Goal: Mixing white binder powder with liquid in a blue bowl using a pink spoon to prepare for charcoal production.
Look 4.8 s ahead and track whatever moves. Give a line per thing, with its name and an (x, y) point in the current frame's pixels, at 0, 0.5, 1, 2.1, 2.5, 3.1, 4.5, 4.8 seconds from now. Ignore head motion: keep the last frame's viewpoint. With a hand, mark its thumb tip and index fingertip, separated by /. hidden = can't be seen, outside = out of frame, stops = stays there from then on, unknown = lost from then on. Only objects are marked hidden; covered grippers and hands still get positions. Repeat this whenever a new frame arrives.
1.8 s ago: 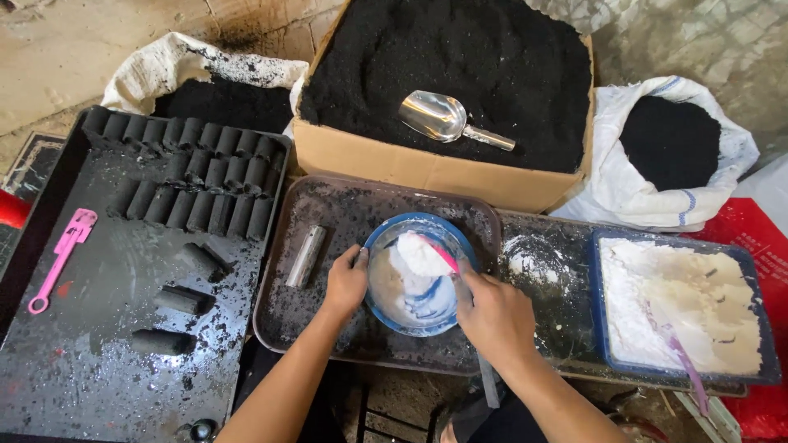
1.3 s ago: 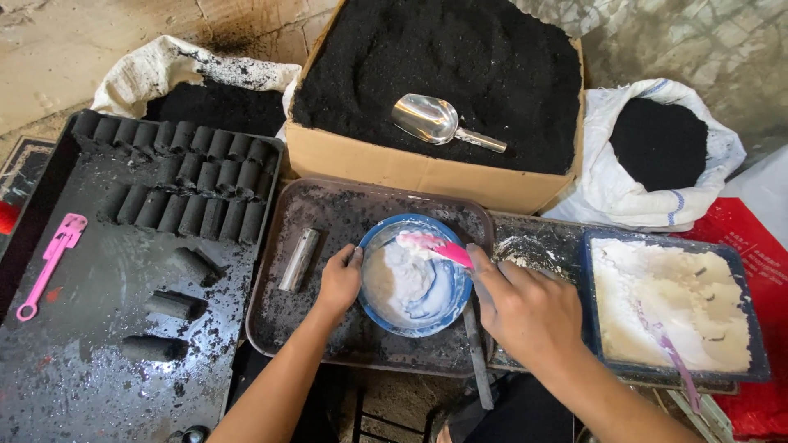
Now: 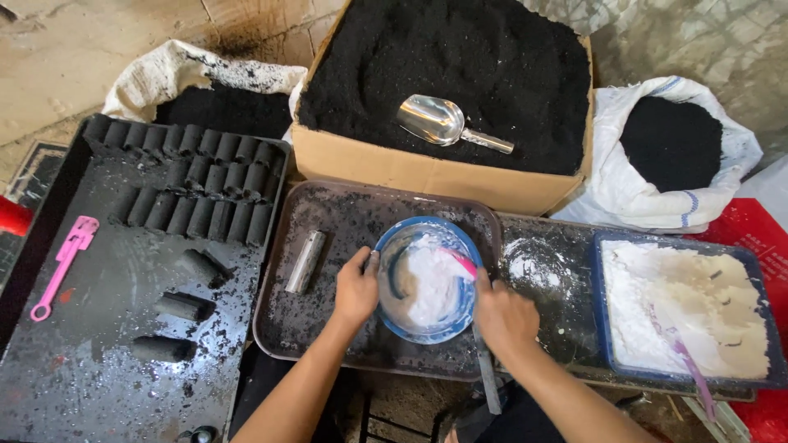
pink plastic spoon: (465, 263) (421, 296) (463, 259) (460, 251) (416, 290) (439, 242) (434, 275) (401, 275)
left hand: (376, 251)/(383, 267) (373, 258)/(371, 253) (370, 254)/(370, 249) (365, 255)/(362, 250) (367, 252)/(361, 247) (379, 247)/(391, 256) (366, 252)/(356, 245) (365, 257)/(359, 249)
right hand: (486, 292)/(483, 269) (424, 312)/(427, 315) (468, 282)/(462, 273) (480, 268)/(470, 255) (437, 307)/(418, 287) (461, 253)/(446, 238) (464, 289)/(437, 260) (424, 283)/(403, 272)

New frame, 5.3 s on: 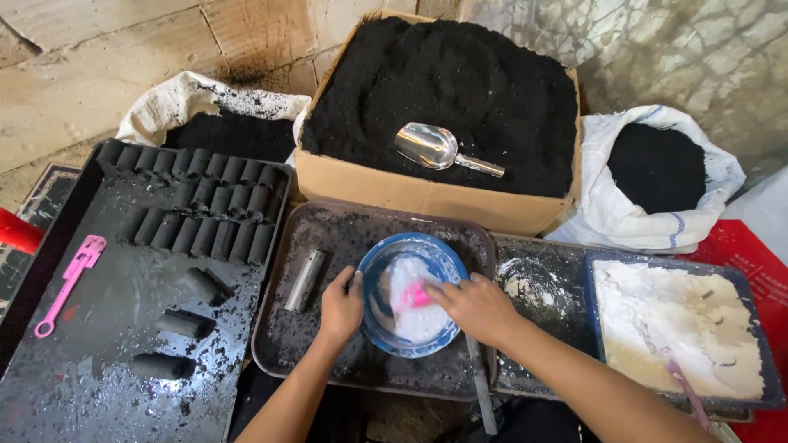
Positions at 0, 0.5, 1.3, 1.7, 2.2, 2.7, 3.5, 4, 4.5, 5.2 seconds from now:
pink plastic spoon: (424, 294) (430, 320) (438, 309) (435, 281) (415, 314) (403, 308) (416, 315) (424, 300) (454, 253) (486, 228)
right hand: (447, 299)/(425, 288) (448, 318)/(435, 315) (465, 346)/(454, 309) (449, 308)/(440, 288) (447, 321)/(426, 312) (429, 320)/(410, 309) (428, 347)/(429, 341) (432, 319)/(429, 317) (473, 269)/(465, 261) (500, 242)/(501, 232)

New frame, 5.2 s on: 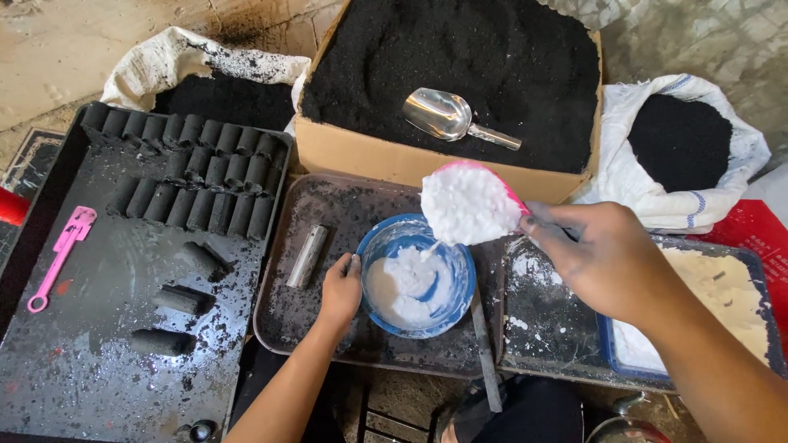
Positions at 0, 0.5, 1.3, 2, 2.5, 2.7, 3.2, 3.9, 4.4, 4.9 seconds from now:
pink plastic spoon: (511, 207) (510, 212) (460, 261) (411, 296) (449, 249) (458, 278) (419, 296) (453, 266) (499, 234) (509, 220)
left hand: (356, 256)/(348, 254) (355, 255)/(347, 253) (357, 255)/(348, 253) (367, 255)/(359, 249) (365, 266)/(366, 258) (358, 263)/(360, 257) (364, 268)/(356, 262) (362, 264)/(357, 258) (352, 264)/(347, 260) (356, 263)/(348, 260)
right hand: (527, 223)/(526, 211) (532, 238)/(532, 207) (509, 258)/(480, 249) (442, 312)/(414, 293) (480, 268)/(462, 251) (486, 308)/(470, 283) (433, 315)/(420, 317) (465, 279)/(459, 270) (523, 253)/(511, 238) (528, 236)/(518, 222)

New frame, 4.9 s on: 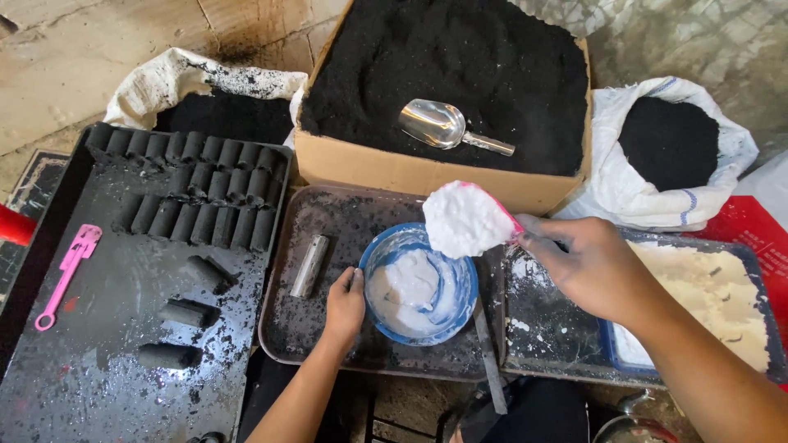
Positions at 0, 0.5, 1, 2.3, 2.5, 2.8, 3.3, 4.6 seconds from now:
pink plastic spoon: (505, 224) (506, 219) (464, 250) (455, 253) (467, 276) (440, 302) (427, 293) (511, 228)
left hand: (359, 270)/(351, 268) (361, 271)/(351, 268) (360, 271)/(351, 267) (379, 268)/(370, 261) (368, 267)/(383, 285) (374, 266)/(370, 262) (368, 273)/(368, 266) (366, 268)/(358, 263)
right hand: (524, 239)/(514, 225) (525, 242)/(510, 224) (531, 279)/(487, 243) (486, 268)/(465, 255) (497, 303)/(481, 285) (466, 340)/(454, 334) (440, 308)/(435, 306) (532, 245)/(518, 235)

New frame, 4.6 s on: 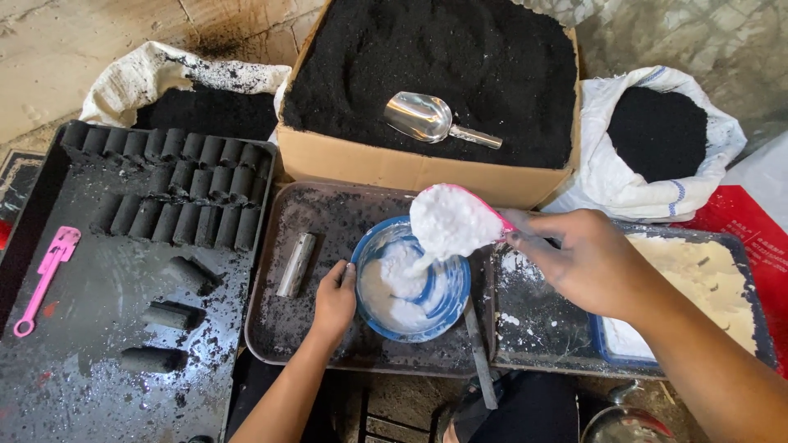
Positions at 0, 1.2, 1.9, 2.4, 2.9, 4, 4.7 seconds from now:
pink plastic spoon: (494, 223) (441, 279) (452, 277) (410, 292) (413, 275) (492, 222) (467, 221)
left hand: (351, 265)/(344, 260) (349, 265)/(341, 260) (359, 261)/(351, 256) (348, 275)/(363, 280) (360, 265)/(355, 259) (346, 266)/(340, 263) (345, 263)/(340, 261)
right hand: (514, 239)/(501, 229) (504, 283)/(455, 271) (480, 310)/(466, 291) (414, 306)/(416, 330) (427, 290)/(423, 281) (515, 244)/(503, 231) (506, 238)/(494, 239)

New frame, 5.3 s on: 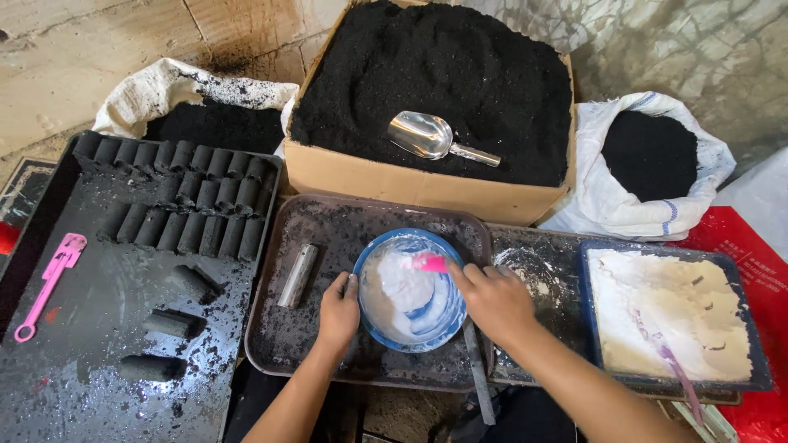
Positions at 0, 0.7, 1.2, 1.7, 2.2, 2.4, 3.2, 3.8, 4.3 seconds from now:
pink plastic spoon: (436, 265) (435, 285) (413, 313) (440, 251) (431, 301) (439, 295) (436, 297) (418, 326) (399, 275)
left hand: (350, 277)/(344, 275) (359, 267)/(352, 260) (363, 264)/(361, 258) (360, 270)/(364, 269) (362, 272)/(359, 268) (364, 274)/(369, 270) (353, 279)/(347, 271) (348, 278)/(340, 272) (364, 278)/(356, 269)
right hand: (468, 278)/(448, 269) (468, 299)/(441, 281) (448, 324)/(425, 314) (468, 278)/(451, 258) (454, 316)/(455, 330) (477, 317)/(471, 330) (469, 317)/(449, 290) (450, 339)/(428, 328) (424, 289)/(407, 278)

